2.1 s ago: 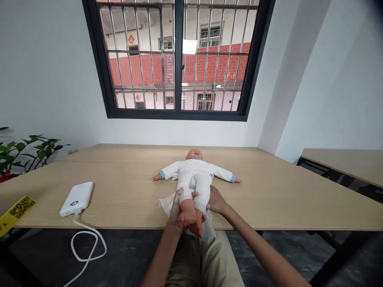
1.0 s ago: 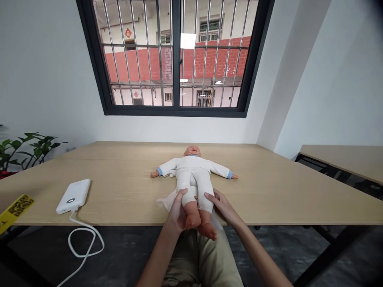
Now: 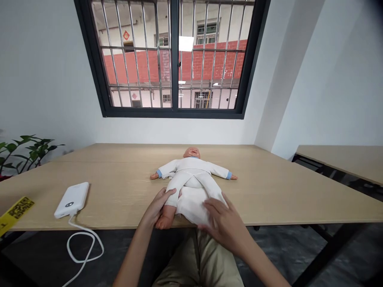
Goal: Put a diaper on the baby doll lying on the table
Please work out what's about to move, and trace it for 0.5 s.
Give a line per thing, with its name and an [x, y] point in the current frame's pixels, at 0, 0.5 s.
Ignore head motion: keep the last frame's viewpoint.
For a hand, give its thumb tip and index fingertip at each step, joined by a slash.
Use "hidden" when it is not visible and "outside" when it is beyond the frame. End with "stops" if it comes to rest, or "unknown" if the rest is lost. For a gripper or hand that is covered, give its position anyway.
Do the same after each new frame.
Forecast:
white diaper: [194, 203] [194, 190]
left hand: [178, 189]/[176, 188] [177, 194]/[188, 186]
right hand: [202, 222]/[202, 205] [215, 198]/[204, 192]

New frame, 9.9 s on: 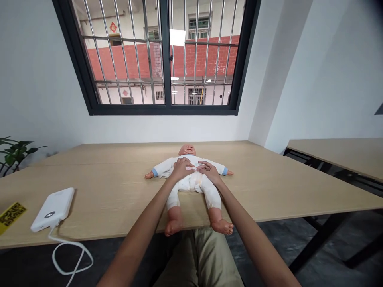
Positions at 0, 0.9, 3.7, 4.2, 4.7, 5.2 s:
right hand: [198, 170]/[198, 163] [206, 166]/[204, 163] [208, 167]/[207, 167] [208, 167]/[207, 167] [207, 164]/[206, 163] [170, 170]/[168, 163]

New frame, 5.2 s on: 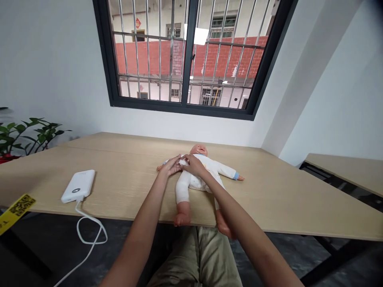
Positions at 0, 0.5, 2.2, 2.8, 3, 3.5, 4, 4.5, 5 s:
left hand: [182, 155]/[184, 158] [184, 166]/[184, 159] [190, 163]/[188, 162] [185, 158]/[185, 162] [184, 159]/[184, 161] [185, 158]/[185, 161] [185, 158]/[184, 159] [182, 156]/[180, 158] [187, 158]/[186, 160]
right hand: [183, 166]/[182, 160] [191, 162]/[188, 162] [191, 158]/[193, 163] [186, 163]/[186, 160] [185, 164]/[186, 161] [185, 165]/[185, 162] [189, 165]/[186, 165] [190, 164]/[189, 167] [190, 166]/[187, 162]

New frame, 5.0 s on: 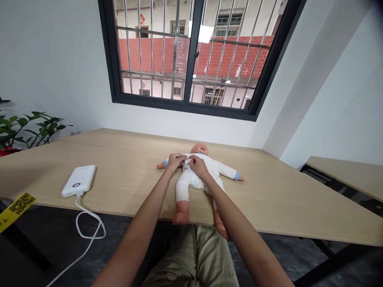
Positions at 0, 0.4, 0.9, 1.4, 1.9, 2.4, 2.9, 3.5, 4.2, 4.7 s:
white diaper: [197, 178] [199, 177] [205, 177] stops
left hand: [188, 156]/[187, 159] [190, 157]/[189, 158] [200, 164]/[200, 165] [202, 169]/[201, 172] [199, 167]/[201, 168] [198, 170]/[197, 163] [198, 171]/[192, 168] [200, 168]/[193, 167] [200, 169]/[190, 168] [201, 172]/[189, 169]
right hand: [190, 164]/[188, 160] [195, 162]/[197, 147] [219, 165]/[220, 164] [217, 167]/[218, 167] [217, 166]/[217, 168] [217, 167]/[217, 168] [216, 167]/[216, 168] [220, 166]/[220, 164] [217, 169]/[217, 170] [217, 169]/[218, 170]

